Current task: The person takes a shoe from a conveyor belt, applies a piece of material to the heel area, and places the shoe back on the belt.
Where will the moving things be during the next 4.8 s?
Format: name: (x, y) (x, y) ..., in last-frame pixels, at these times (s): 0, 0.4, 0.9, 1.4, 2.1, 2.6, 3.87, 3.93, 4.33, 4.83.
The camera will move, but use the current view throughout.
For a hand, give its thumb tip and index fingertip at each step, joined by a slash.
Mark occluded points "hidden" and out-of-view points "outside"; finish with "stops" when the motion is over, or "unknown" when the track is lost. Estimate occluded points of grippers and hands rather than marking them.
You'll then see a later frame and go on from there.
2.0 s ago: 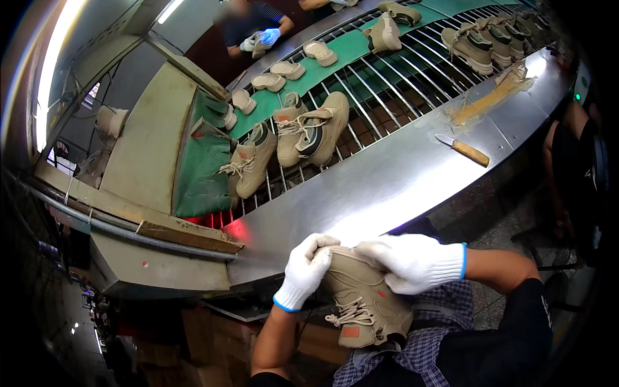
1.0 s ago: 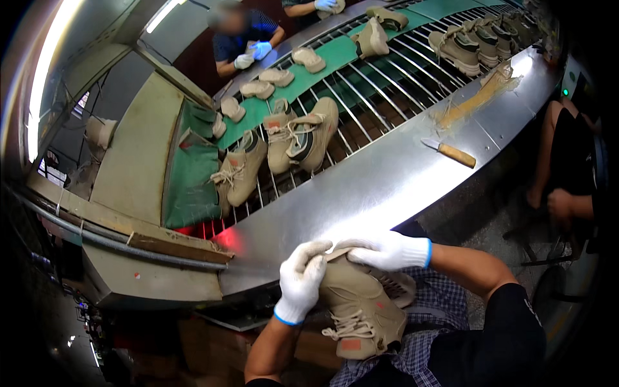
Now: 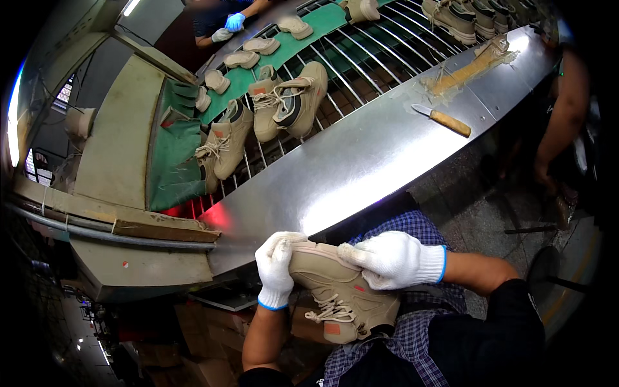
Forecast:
tan lace-up shoe with beige sole: (343, 290) (343, 286) (391, 254) (374, 271) (370, 273) (364, 274) (354, 282) (350, 280) (333, 286) (322, 266)
left hand: (287, 239)/(302, 237) (288, 224)/(312, 223) (363, 279)/(347, 252) (358, 239)/(336, 222) (349, 217)/(344, 202) (337, 257)/(329, 246) (332, 278)/(328, 255) (331, 267)/(326, 248) (308, 223)/(318, 216) (265, 254)/(308, 222)
right hand: (369, 269)/(340, 244) (343, 278)/(317, 235) (400, 180)/(382, 164) (371, 229)/(353, 188) (369, 253)/(354, 203) (376, 246)/(363, 207) (370, 250)/(358, 205) (362, 255)/(349, 203) (322, 270)/(319, 194) (376, 344)/(393, 286)

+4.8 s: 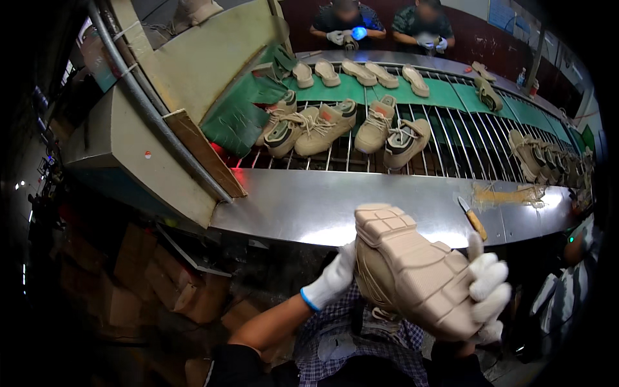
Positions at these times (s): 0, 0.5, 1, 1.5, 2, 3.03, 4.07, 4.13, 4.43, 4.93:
tan lace-up shoe with beige sole: (411, 271) (381, 287) (385, 280) (380, 280) (374, 282) (370, 270) (370, 290) (371, 294) (358, 271) (353, 201)
wooden-handled knife: (473, 219) (473, 219) (473, 219) (473, 219) (473, 219) (473, 219) (473, 219) (473, 219) (473, 219) (471, 204)
left hand: (344, 241)/(377, 236) (388, 247)/(386, 249) (395, 255)/(389, 242) (391, 252)/(386, 240) (381, 247)/(381, 240) (365, 306)/(359, 275) (347, 318)/(339, 304) (342, 314)/(336, 301) (343, 232)/(350, 222) (336, 237)/(318, 230)
right hand: (461, 329)/(475, 292) (381, 324)/(387, 295) (395, 263)/(396, 247) (381, 263)/(389, 242) (397, 240)/(395, 235) (368, 307)/(382, 270) (367, 318)/(383, 269) (367, 321)/(386, 273) (365, 300)/(362, 268) (468, 220)/(470, 209)

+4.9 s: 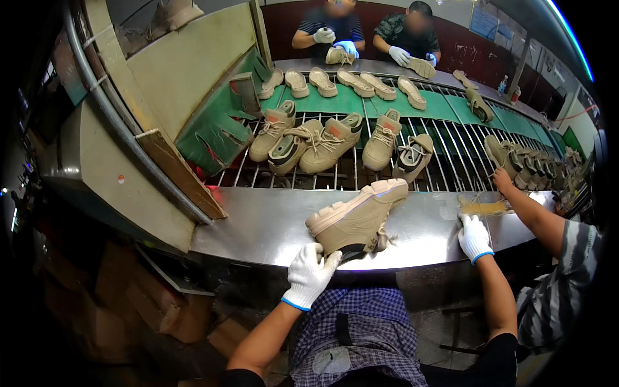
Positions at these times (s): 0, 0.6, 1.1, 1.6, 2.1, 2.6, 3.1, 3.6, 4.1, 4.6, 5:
tan lace-up shoe with beige sole: (356, 221) (377, 215) (371, 215) (365, 221) (363, 216) (362, 233) (357, 229) (351, 228) (352, 235) (339, 231) (347, 230)
wooden-handled knife: (465, 215) (401, 203) (362, 246) (386, 206) (386, 210) (387, 214) (384, 227) (392, 222) (416, 221) (401, 222) (357, 238)
left hand: (341, 257)/(321, 251) (364, 241)/(354, 195) (362, 244)/(351, 201) (371, 230)/(353, 185) (363, 229)/(354, 185) (361, 240)/(355, 196) (342, 264)/(313, 213) (335, 264)/(313, 218) (390, 211)/(375, 189) (303, 263)/(291, 226) (337, 236)/(327, 211)
right hand: (462, 230)/(464, 220) (398, 212)/(408, 208) (365, 251)/(380, 248) (385, 216)/(397, 211) (365, 232)/(378, 226) (386, 224)/(400, 218) (385, 242)/(399, 234) (393, 233)/(406, 228) (405, 224)/(416, 217) (392, 237)/(395, 227) (360, 250)/(371, 242)

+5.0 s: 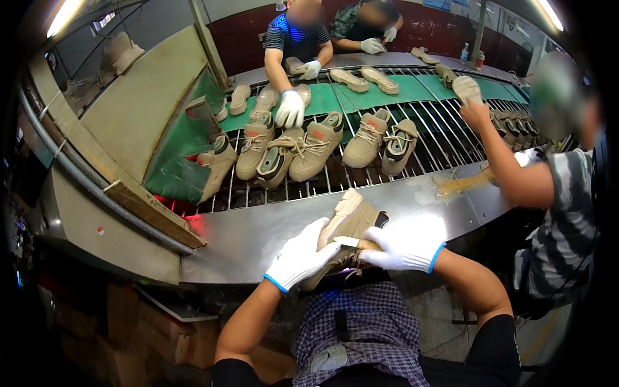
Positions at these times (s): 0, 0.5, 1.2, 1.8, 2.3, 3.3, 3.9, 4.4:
tan lace-up shoe with beige sole: (346, 235) (345, 242) (346, 239) (340, 244) (350, 242) (465, 135) stops
wooden-handled knife: (360, 244) (373, 222) (412, 199) (418, 206) stops
left hand: (338, 244)/(323, 221) (330, 237)/(327, 225) (314, 273)/(315, 263) (344, 268)/(347, 251) (367, 275)/(368, 254) (277, 246)/(262, 232) (274, 237)/(263, 225) (268, 234)/(259, 225)
right hand: (365, 254)/(373, 243) (376, 231)/(389, 222) (407, 209)/(415, 189) (389, 232)/(384, 226) (382, 249)/(390, 237) (464, 160)/(462, 161) (352, 220)/(353, 212) (334, 231)/(336, 227)

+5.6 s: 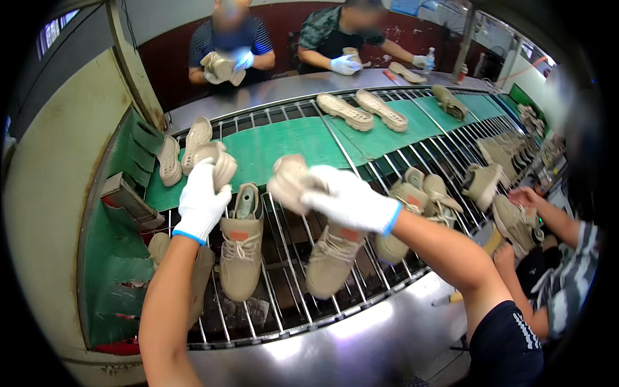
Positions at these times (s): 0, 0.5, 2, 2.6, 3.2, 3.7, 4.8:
tan lace-up shoe upper: (335, 255) (335, 255) outside (378, 376) (392, 375) outside outside
beige rubber sole: (292, 184) (320, 378) outside (288, 348) outside outside outside
beige rubber sole: (213, 164) outside outside stops
left hand: (223, 186)/(211, 164) outside outside (293, 312)/(259, 293) outside/(365, 385) outside/(364, 386) outside
right hand: (307, 197)/(309, 189) outside outside (389, 373)/(375, 378) (396, 368)/(379, 374) (391, 381)/outside (387, 384)/outside

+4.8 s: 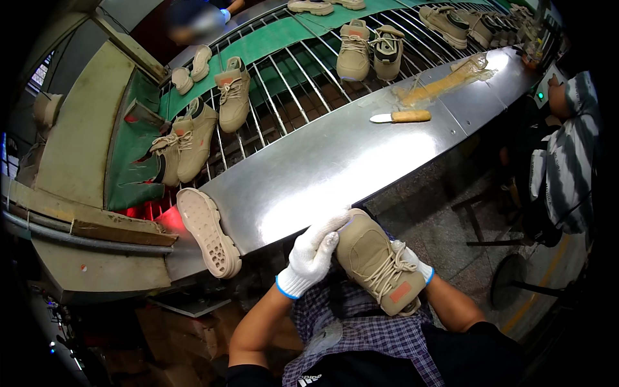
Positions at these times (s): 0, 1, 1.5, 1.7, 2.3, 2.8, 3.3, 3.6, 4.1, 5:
tan lace-up shoe upper: (377, 261) (309, 307) (327, 274) (324, 270) (307, 277) (303, 280) (308, 276) (321, 261) (341, 264) (326, 266)
beige rubber sole: (343, 250) (289, 256) (360, 253) (325, 222) (295, 231) (291, 235) (302, 228) (308, 225) (317, 219) (290, 283)
left hand: (338, 237)/(342, 213) (260, 269)/(251, 255) (290, 213)/(288, 200) (285, 207)/(294, 198) (252, 218)/(262, 211) (241, 219)/(256, 215) (252, 207)/(268, 202) (264, 185)/(279, 173) (321, 246)/(301, 220) (302, 199)/(304, 190)
right hand: (386, 241)/(364, 251) (324, 269)/(315, 252) (301, 197)/(292, 195) (329, 225)/(306, 198) (331, 244)/(312, 220) (330, 271)/(310, 242) (295, 263)/(283, 205) (294, 229)/(274, 192) (336, 200)/(323, 185) (320, 239)/(311, 193)

